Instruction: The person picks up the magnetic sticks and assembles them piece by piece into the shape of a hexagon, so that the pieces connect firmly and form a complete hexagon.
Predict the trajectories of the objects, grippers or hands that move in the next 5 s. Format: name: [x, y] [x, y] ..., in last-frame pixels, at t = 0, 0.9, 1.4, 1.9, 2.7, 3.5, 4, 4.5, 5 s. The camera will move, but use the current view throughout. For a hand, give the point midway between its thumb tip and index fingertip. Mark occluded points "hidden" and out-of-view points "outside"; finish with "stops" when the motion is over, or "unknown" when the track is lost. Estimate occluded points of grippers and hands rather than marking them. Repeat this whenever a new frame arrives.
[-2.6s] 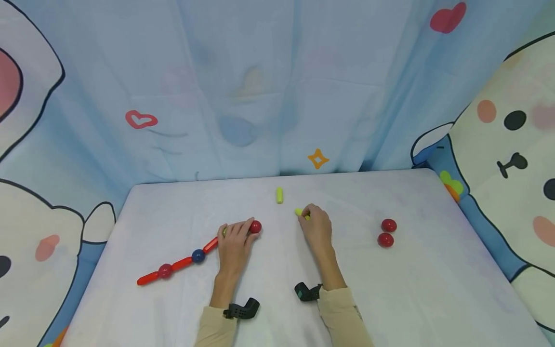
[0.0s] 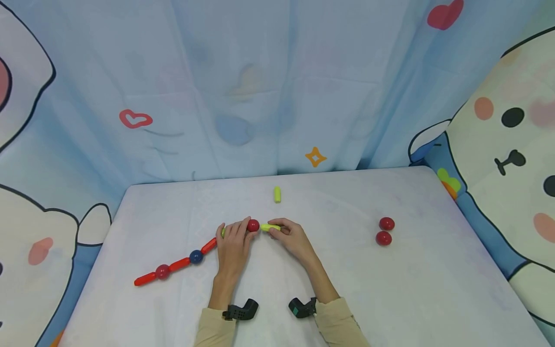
yellow-green magnetic stick: [271, 227] [266, 226] [265, 227] [265, 227] [260, 229] stops
right hand: [284, 225] [288, 220] [287, 222] [286, 222] [287, 223] [286, 224] [288, 222] [352, 198] [400, 207]

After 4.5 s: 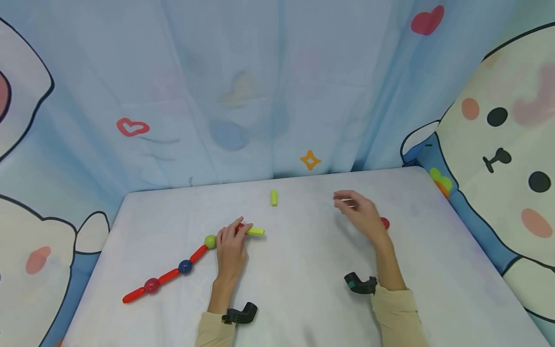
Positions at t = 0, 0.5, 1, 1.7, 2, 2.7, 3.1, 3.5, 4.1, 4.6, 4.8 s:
chain of red magnetic sticks and colored balls: [186, 267] [185, 267] [186, 267] [186, 268] [186, 267] [186, 268] [188, 267] [187, 267] [188, 266] [181, 276] [180, 280]
red magnetic ball: [384, 224] [384, 224] [385, 217] [311, 204] [297, 211] [276, 233] [276, 234] [275, 234] [274, 234] [263, 230] [261, 230]
right hand: [347, 199] [394, 207] [390, 215] [323, 202] [311, 210] [288, 231] stops

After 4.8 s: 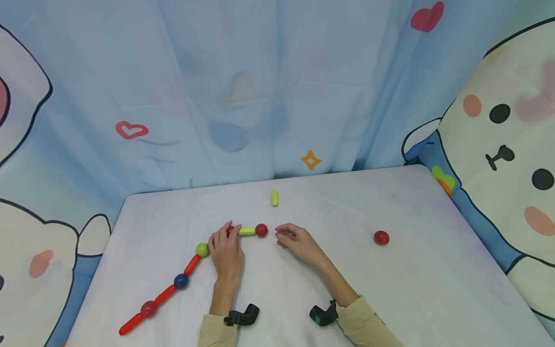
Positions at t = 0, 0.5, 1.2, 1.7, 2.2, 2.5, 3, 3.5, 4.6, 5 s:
chain of red magnetic sticks and colored balls: [181, 281] [181, 281] [178, 283] [177, 284] [175, 288] [175, 287] [175, 287] [175, 288] stops
yellow-green magnetic stick: [275, 198] [275, 198] [275, 198] [275, 198] [275, 198] [275, 199] [277, 204] [274, 220] [268, 232] [263, 233]
red magnetic ball: [261, 230] [261, 230] [259, 235] [258, 233] [254, 232] [254, 232] [255, 232] [254, 232] [253, 230] [249, 228]
left hand: [256, 228] [273, 231] [274, 233] [275, 231] [271, 229] stops
right hand: [291, 231] [291, 231] [291, 232] [288, 228] [286, 200] [286, 198] [291, 205] [288, 217] [283, 230] [284, 228]

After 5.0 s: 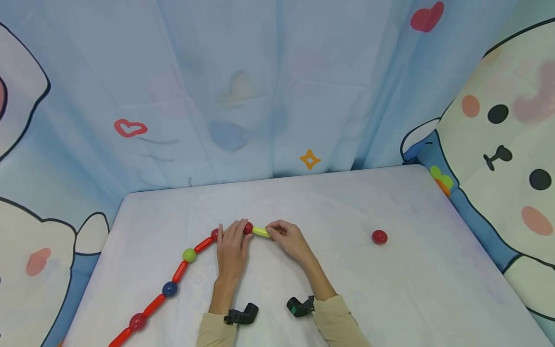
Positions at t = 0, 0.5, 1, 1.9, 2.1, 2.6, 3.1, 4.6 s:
chain of red magnetic sticks and colored balls: [170, 289] [166, 293] [161, 295] stops
yellow-green magnetic stick: [262, 232] [258, 233] [249, 233] stops
red magnetic ball: [248, 227] [242, 227] [234, 226] stops
red magnetic ball: [379, 237] [379, 237] [379, 237] [379, 237] [379, 237] [379, 237] [379, 237] [327, 207]
left hand: [267, 226] [265, 227] [258, 229] stops
right hand: [282, 227] [285, 225] [285, 225] [285, 224] [292, 219] [350, 207] [381, 218] [337, 207]

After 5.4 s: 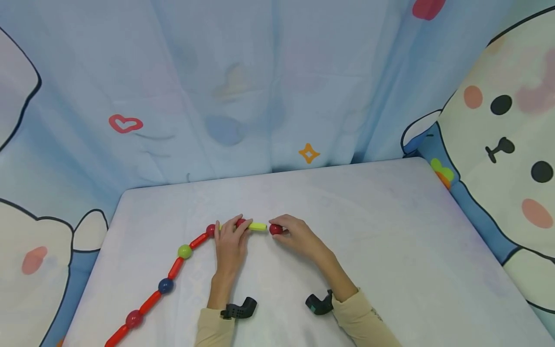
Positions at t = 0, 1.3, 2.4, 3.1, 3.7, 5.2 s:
chain of red magnetic sticks and colored balls: [166, 285] [168, 284] [177, 278] [207, 254] [218, 254] [219, 233]
yellow-green magnetic stick: [222, 228] [225, 228] [244, 227] [267, 219] [286, 217] [281, 214]
yellow-green magnetic stick: [258, 227] [260, 230] [273, 228] [298, 216] [317, 211] [311, 224]
red magnetic ball: [240, 223] [244, 224] [257, 225] [283, 216] [302, 212] [297, 215]
red magnetic ball: [276, 229] [276, 231] [289, 227] [315, 215] [332, 209] [323, 224]
left hand: [267, 223] [271, 225] [258, 222] [244, 234] [236, 253] [244, 237]
right hand: [287, 229] [287, 231] [296, 227] [322, 212] [340, 206] [328, 226]

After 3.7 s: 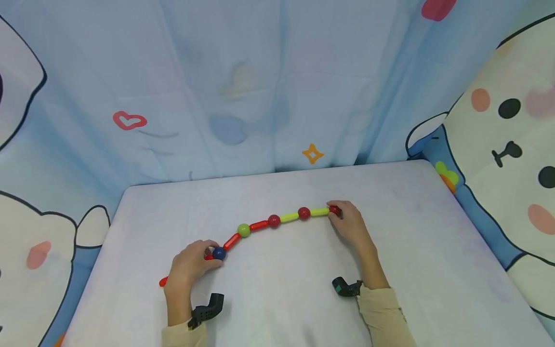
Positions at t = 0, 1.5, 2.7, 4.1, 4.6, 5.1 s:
chain of red magnetic sticks and colored balls: [219, 254] [221, 232] [227, 233] stops
yellow-green magnetic stick: [319, 212] [313, 225] [311, 229] [297, 242] stops
red magnetic ball: [304, 213] [299, 216] [305, 214] hidden hidden [297, 226]
red magnetic ball: [335, 210] [325, 226] [323, 249] [299, 260] stops
left hand: [238, 253] [246, 237] [253, 236] [255, 232] [250, 230] [260, 271]
right hand: [343, 207] [330, 227] [312, 224] [302, 230] [302, 230] [318, 229]

